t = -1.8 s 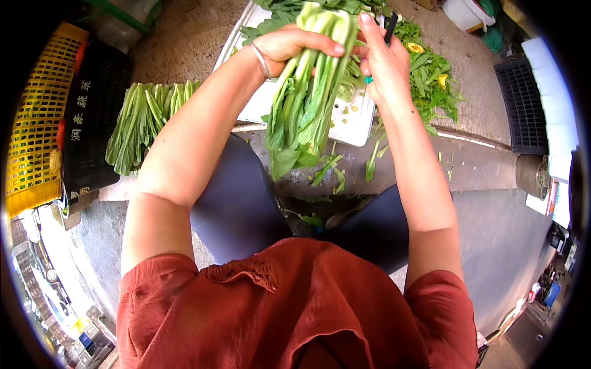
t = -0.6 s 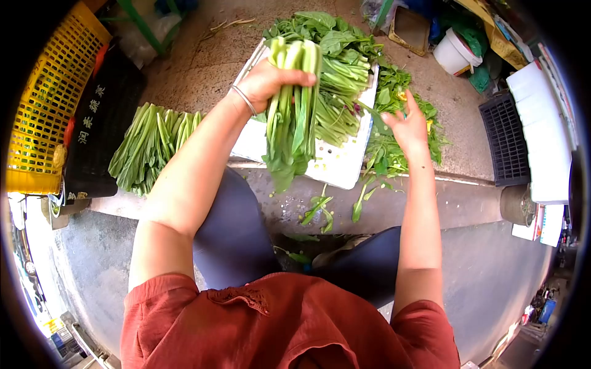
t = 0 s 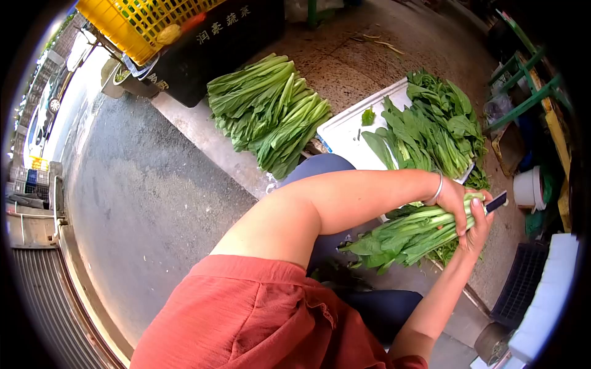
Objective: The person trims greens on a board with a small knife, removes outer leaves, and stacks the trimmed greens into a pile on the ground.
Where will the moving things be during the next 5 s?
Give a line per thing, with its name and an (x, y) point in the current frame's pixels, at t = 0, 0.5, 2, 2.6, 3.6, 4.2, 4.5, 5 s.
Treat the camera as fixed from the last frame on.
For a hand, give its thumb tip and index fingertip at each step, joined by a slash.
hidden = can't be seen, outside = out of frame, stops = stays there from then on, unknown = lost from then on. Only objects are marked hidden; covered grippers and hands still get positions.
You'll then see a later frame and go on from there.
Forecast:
small knife with green handle: (495, 202) (516, 215) (456, 192) hidden (463, 212) (448, 196) (481, 195) (472, 209)
bunch of leafy greens: (420, 231) (453, 211) (289, 107) (355, 113) stops
bunch of leafy greens: hidden hidden hidden hidden (455, 176) (431, 114) (443, 154) (444, 159)
left hand: (462, 239)/(480, 220) (462, 226)/(482, 189) (305, 117)/(300, 79) (409, 181)/(412, 167) (465, 189)/(456, 189) (444, 130)/(437, 125) (456, 165)/(475, 161) (464, 177)/(459, 172)
right hand: (475, 200)/(478, 188) (508, 193)/(506, 189) (445, 193)/(445, 192) (450, 183)/(453, 176) (475, 195)/(466, 180) (438, 197)/(440, 198) (468, 191)/(471, 188) (483, 193)/(475, 181)

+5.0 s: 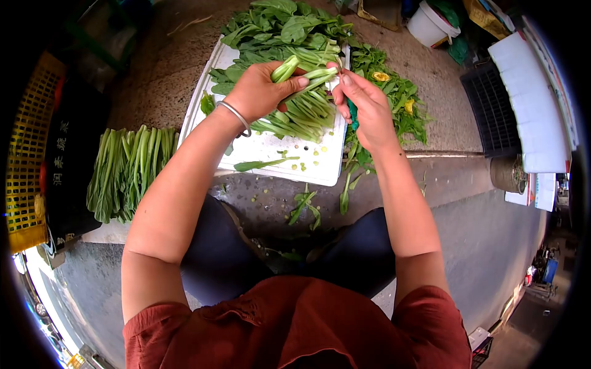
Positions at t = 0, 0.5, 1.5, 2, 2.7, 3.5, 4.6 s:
small knife with green handle: (350, 103) (347, 83) (325, 75) (332, 90) (343, 102) (346, 96) (353, 110)
bunch of leafy greens: (268, 88) (267, 104) (209, 83) (260, 118) (235, 94) (224, 95) (274, 108)
left hand: (308, 81)/(304, 79) (302, 92)/(296, 95) (227, 73)/(222, 76) (303, 116)/(291, 95) (257, 56)/(257, 60) (256, 71)/(246, 67) (310, 104)/(306, 72)
right hand: (346, 77)/(329, 72) (335, 81)/(324, 78) (323, 80)/(326, 74) (313, 98)/(309, 97) (334, 102)/(344, 101) (325, 103)/(326, 98) (348, 76)/(325, 68)

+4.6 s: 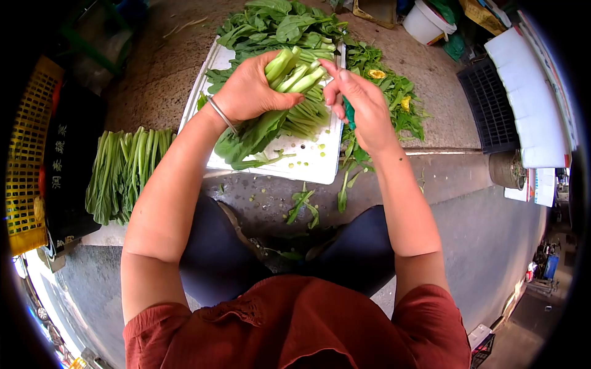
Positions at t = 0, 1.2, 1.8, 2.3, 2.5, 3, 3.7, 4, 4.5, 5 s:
small knife with green handle: (347, 106) (266, 149) (333, 83) (334, 122) (335, 119) (344, 105) (354, 92) (349, 72) (349, 117) (356, 75)
bunch of leafy greens: (268, 106) (184, 98) (248, 133) (254, 126) (257, 121) (240, 98) (233, 113) (266, 123) (271, 122) (259, 129)
left hand: (304, 101)/(299, 70) (196, 59)/(185, 47) (285, 127)/(285, 105) (293, 117)/(291, 97) (290, 115)/(286, 96) (260, 72)/(255, 59) (264, 98)/(260, 75) (298, 119)/(299, 96) (300, 114)/(300, 91) (292, 123)/(293, 100)
right hand: (341, 72)/(318, 65) (264, 162)/(273, 157) (311, 93)/(308, 90) (324, 86)/(308, 85) (322, 89)/(309, 89) (370, 83)/(379, 89) (330, 93)/(334, 89) (342, 75)/(326, 83) (338, 90)/(327, 78) (332, 81)/(330, 79)

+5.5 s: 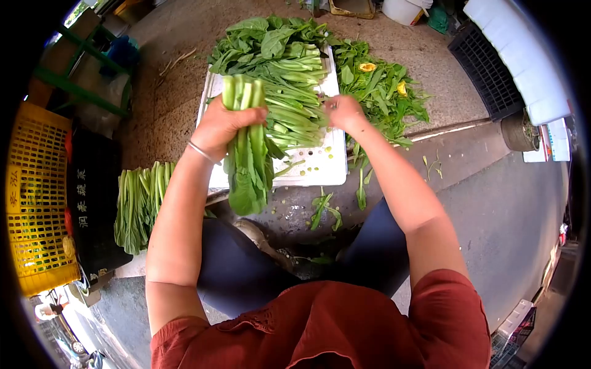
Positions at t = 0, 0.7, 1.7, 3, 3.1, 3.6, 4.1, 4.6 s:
small knife with green handle: (325, 80) (314, 86) (318, 78) (308, 95) (320, 89) (312, 120) (317, 101) (324, 68)
bunch of leafy greens: (246, 140) (230, 129) (231, 119) (251, 148) (242, 150) (203, 135) (203, 135) (256, 126)
outer leaf with pale stalk: hidden hidden hidden (296, 169) (345, 157) (355, 119) (355, 119) hidden
left hand: (264, 115)/(261, 98) (252, 114)/(244, 93) (273, 127)/(278, 101) (278, 137)/(276, 118) (268, 145)/(268, 127) (220, 110)/(205, 93) (226, 117)/(215, 101) (271, 128)/(273, 98)
right hand: (324, 111)/(326, 106) (304, 97)/(309, 97) (303, 84)/(298, 88) (295, 115)/(290, 102) (309, 113)/(300, 98) (310, 126)/(315, 124) (302, 133)/(310, 130) (310, 75)/(308, 90)

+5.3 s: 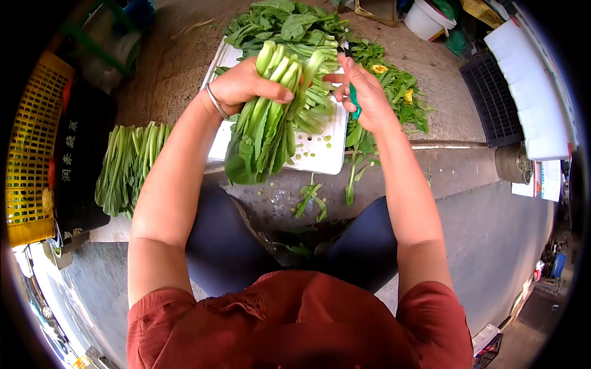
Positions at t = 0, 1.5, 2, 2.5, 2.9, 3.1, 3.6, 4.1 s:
small knife with green handle: (353, 95) (331, 61) (356, 42) (389, 57) (416, 66) (409, 61) (403, 102) (384, 103)
bunch of leafy greens: (266, 115) (297, 131) (314, 126) (335, 138) (345, 113) (336, 114) (115, 170) (138, 184)
left hand: (290, 98)/(300, 80) (316, 125)/(329, 93) (336, 112)/(337, 85) (372, 116)/(360, 80) (358, 127)/(348, 71) (351, 116)/(340, 63) (151, 102)/(127, 69) (136, 167)/(121, 146)
right hand: (343, 63)/(334, 61) (297, 89)/(305, 53) (321, 80)/(328, 56) (355, 80)/(359, 58) (382, 62)/(388, 53) (382, 58)/(385, 42) (408, 67)/(385, 62) (381, 75)/(366, 72)

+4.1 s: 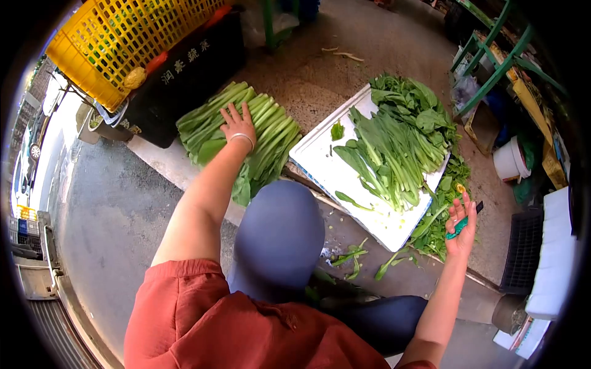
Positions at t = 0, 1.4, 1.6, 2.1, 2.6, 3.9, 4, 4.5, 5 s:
small knife with green handle: (464, 222) (424, 179) (454, 179) (449, 209) hidden (464, 187) (468, 179) (447, 202) (445, 203)
bunch of leafy greens: (242, 148) (255, 137) stops
bunch of leafy greens: hidden (399, 154) (414, 157) (414, 180) (408, 179) (414, 155) (410, 156) (404, 164) (399, 165)
left hand: (241, 130)/(242, 103) (391, 161)/(396, 144) (426, 172)/(440, 153) (442, 183)/(438, 173) (439, 184)/(433, 175) (440, 167)/(447, 151) (431, 175)/(437, 158) (436, 177)/(430, 167) (430, 176)/(422, 169)
right hand: (474, 203)/(464, 194) (415, 180)/(423, 175) (438, 180)/(443, 174) (460, 187)/(453, 172) (448, 185)/(443, 173) (452, 177)/(452, 173) (455, 176)/(452, 171) (456, 175)/(448, 160) (451, 176)/(444, 160)

